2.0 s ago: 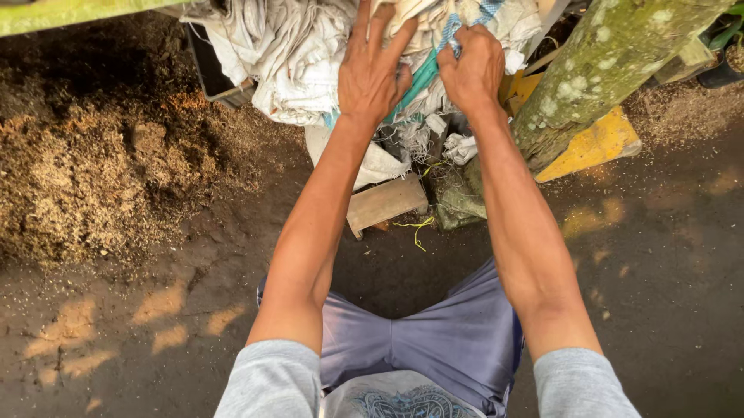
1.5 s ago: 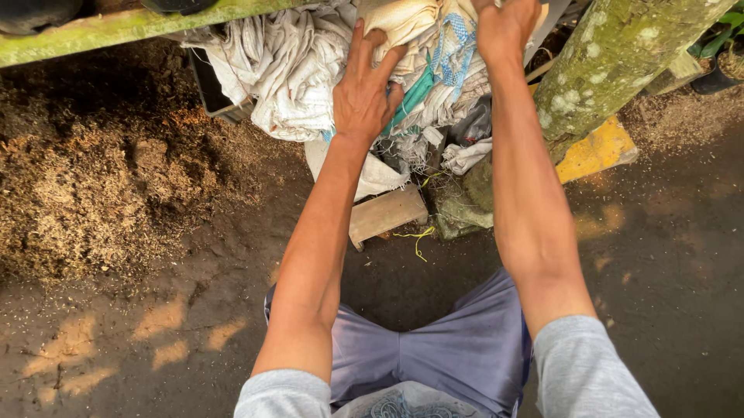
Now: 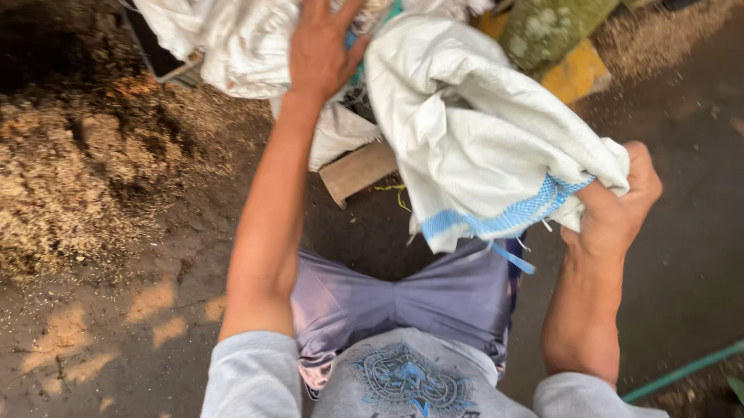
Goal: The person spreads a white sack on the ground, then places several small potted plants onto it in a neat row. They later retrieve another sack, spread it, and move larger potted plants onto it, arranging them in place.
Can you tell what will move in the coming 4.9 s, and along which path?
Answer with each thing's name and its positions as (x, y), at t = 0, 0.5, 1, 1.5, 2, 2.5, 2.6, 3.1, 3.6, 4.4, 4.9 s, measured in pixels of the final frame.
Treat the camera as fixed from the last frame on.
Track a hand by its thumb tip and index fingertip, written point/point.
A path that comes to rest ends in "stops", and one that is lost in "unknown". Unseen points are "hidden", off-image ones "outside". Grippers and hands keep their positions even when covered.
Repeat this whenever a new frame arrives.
white woven sack with blue stripe: (482, 145) outside hidden hidden hidden hidden hidden hidden outside outside outside
left hand: (364, 39)/outside (613, 235)/(702, 147) unknown
right hand: (570, 166)/(593, 166) outside unknown

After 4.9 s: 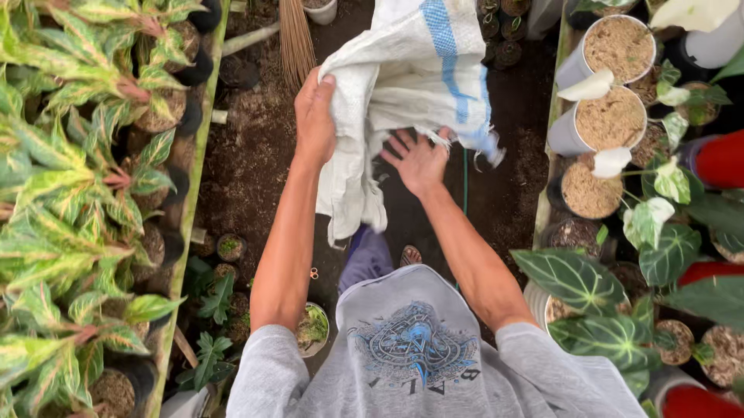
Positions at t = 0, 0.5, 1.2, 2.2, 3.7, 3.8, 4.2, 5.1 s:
white woven sack with blue stripe: (389, 93) outside outside outside hidden outside outside outside
left hand: (328, 82)/(340, 66) outside outside outside outside outside outside outside
right hand: (447, 132)/(417, 126) outside outside outside unknown

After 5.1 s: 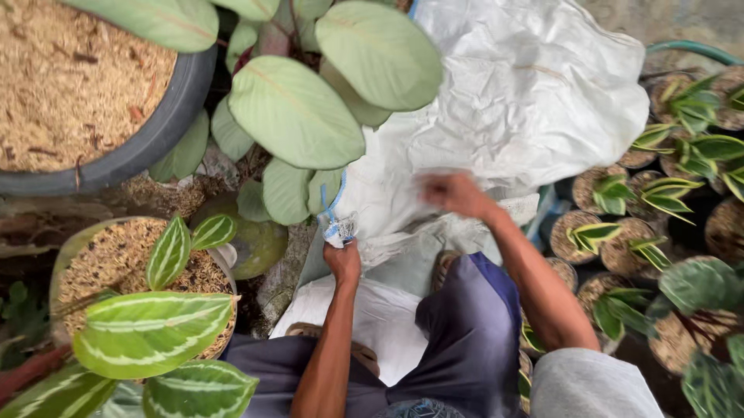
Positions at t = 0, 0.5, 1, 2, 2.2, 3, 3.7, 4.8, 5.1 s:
white woven sack with blue stripe: (488, 110) (473, 144) (503, 113) (492, 91) stops
potted plant with large pale green oval leaves: (308, 87) (308, 87) (308, 87) (308, 87) (308, 87) (286, 77) (405, 63) outside hidden
left hand: (352, 235)/(346, 229) (343, 264)/(303, 256) (415, 200)/(406, 173) (413, 209)/(406, 175) (413, 208)/(407, 173) (413, 208)/(405, 173) (409, 213)/(398, 190) (410, 208)/(405, 176) (407, 203)/(404, 178)
right hand: (427, 198)/(419, 182) (412, 18)/(406, 18) (404, 6)/(399, 14) outside outside (356, 98)/(352, 85) (489, 24)/(489, 21) outside (421, 97)/(420, 75)

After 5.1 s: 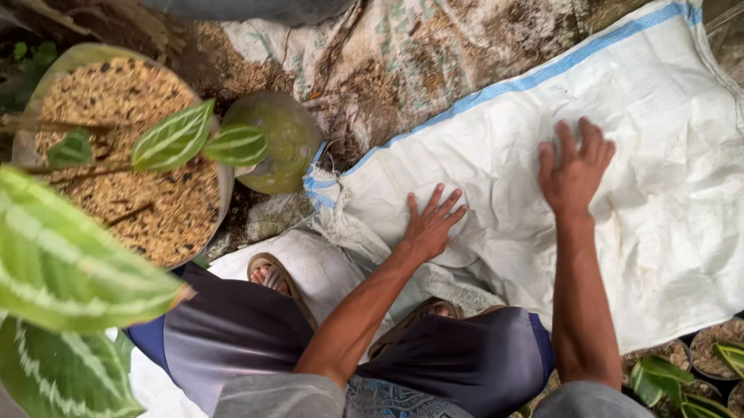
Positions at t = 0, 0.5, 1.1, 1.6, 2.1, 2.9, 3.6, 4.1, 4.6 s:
white woven sack with blue stripe: (546, 180) (548, 199) (519, 181) (521, 203) (564, 201) (468, 243) (424, 230) stops
left hand: (447, 236)/(462, 211) (355, 211)/(334, 227) (359, 190)/(335, 173) (412, 207)/(358, 180) (488, 185)/(473, 161) (244, 333)/(239, 326) (211, 360)/(211, 332) outside outside
right hand: (549, 149)/(568, 126) (414, 296)/(416, 260) (450, 200)/(455, 185) (416, 293)/(417, 278) (629, 359)/(635, 313) outside/(329, 371) (327, 325)/(336, 305) outside outside

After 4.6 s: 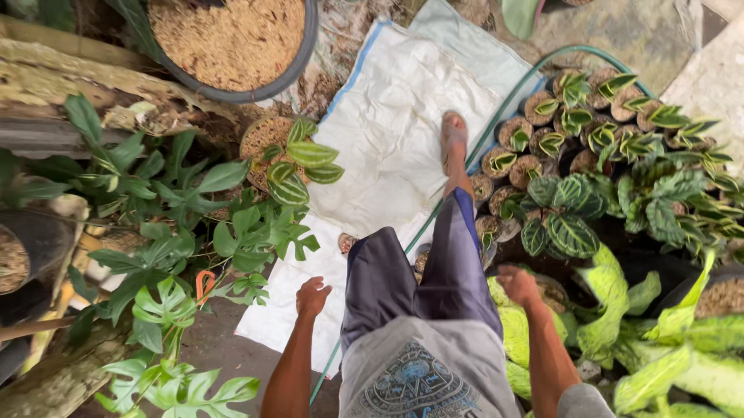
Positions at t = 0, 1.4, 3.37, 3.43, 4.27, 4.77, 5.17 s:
potted plant with large pale green oval leaves: (523, 16) (523, 16) hidden outside outside stops
left hand: (333, 283)/(323, 274) (471, 151)/(457, 161) outside outside outside outside outside
right hand: (493, 272)/(497, 261) outside unknown

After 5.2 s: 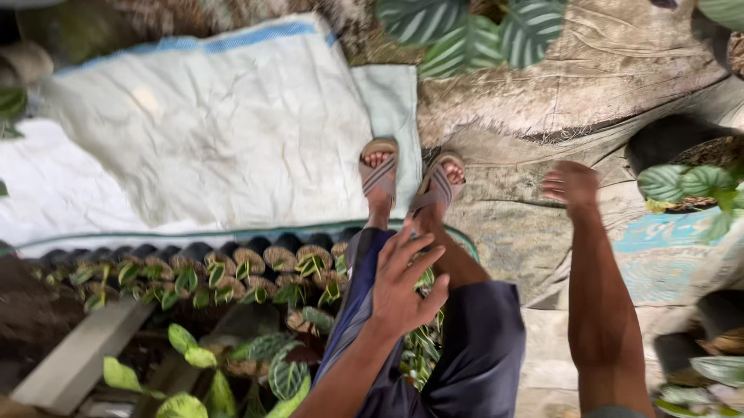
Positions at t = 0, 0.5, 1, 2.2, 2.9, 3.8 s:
white woven sack with blue stripe: (215, 128) (215, 128) (215, 128) (277, 120) (224, 125) (298, 120)
left hand: (441, 277)/(437, 253) (327, 228)/(321, 210) (409, 182)/(393, 161) (364, 188)/(344, 179) (296, 219)/(273, 215) (360, 188)/(339, 179)
right hand: (559, 170)/(558, 166) (402, 131)/(393, 120) (402, 82)/(397, 61) outside unknown

